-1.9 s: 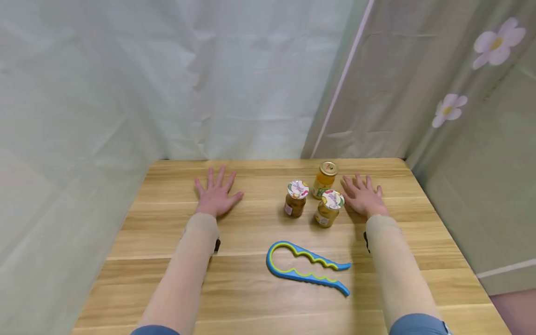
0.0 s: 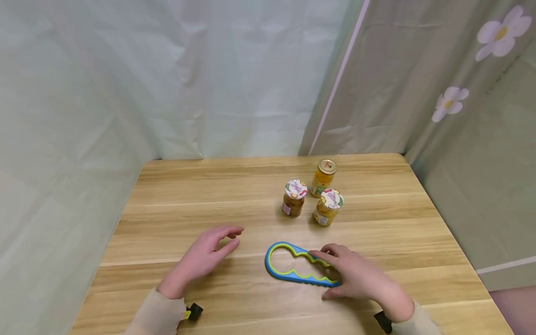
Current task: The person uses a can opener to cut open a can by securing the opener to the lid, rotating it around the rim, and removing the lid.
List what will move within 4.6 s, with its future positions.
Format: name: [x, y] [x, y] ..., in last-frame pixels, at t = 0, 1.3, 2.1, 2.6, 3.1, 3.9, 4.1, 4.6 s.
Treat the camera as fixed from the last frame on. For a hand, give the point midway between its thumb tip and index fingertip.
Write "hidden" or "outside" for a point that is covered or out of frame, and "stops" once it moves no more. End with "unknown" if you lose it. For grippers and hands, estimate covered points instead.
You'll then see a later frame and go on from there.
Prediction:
blue and green jar opener: [302, 265] [307, 262] [303, 255] [310, 240] [325, 209] [331, 197] stops
left hand: [231, 236] [231, 235] [230, 233] [232, 229] [243, 219] [255, 199] [262, 196] [283, 190]
right hand: [307, 275] [323, 264] [314, 251] [320, 238] [326, 211] [334, 201] stops

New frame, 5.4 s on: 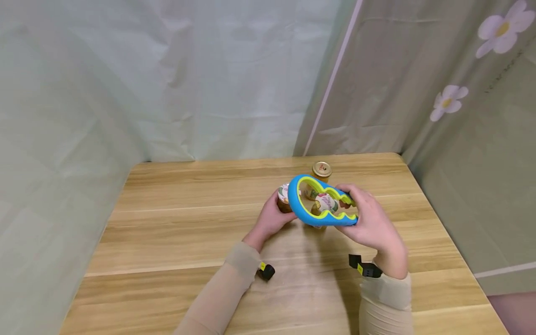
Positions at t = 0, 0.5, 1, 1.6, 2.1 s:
blue and green jar opener: [323, 203] [321, 202] [293, 208] [284, 208] [282, 212]
glass jar of dark brown preserves: [286, 204] [283, 205] [277, 214] [283, 218] [282, 223]
white patterned jar lid: [286, 194] [284, 196] [281, 206] [287, 209] [286, 213]
left hand: [289, 201] [285, 202] [281, 215] [285, 217] [284, 220]
right hand: [325, 207] [321, 205] [298, 206] [289, 206] [288, 214]

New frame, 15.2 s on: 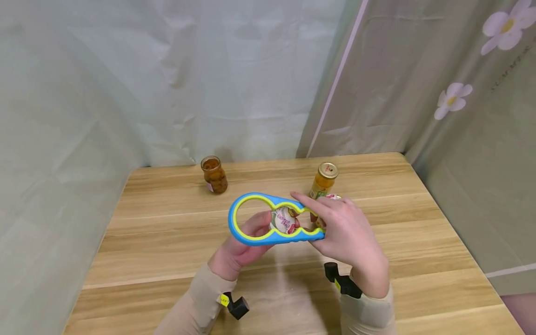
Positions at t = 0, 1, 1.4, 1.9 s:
blue and green jar opener: [280, 220] [289, 205] [291, 203] [297, 200]
white patterned jar lid: [284, 221] [271, 206] [259, 200] [216, 194]
left hand: [272, 212] [261, 204] [256, 202] [211, 191]
right hand: [291, 214] [301, 201] [304, 199] [309, 199]

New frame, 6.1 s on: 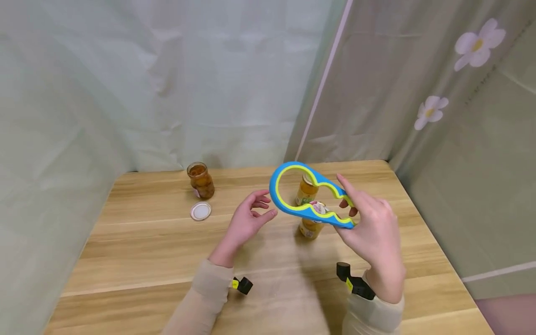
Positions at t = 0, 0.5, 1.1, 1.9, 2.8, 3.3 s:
blue and green jar opener: [318, 197] [327, 199] [324, 200] [324, 199] [296, 212] [288, 216]
jar of yellow preserves with patterned lid: [312, 221] [312, 221] [313, 218] [314, 217] [279, 212] [286, 221]
left hand: [264, 201] [293, 220] [313, 223] [313, 221] [282, 216] [286, 225]
right hand: [328, 198] [337, 200] [333, 201] [332, 200] [304, 210] [297, 213]

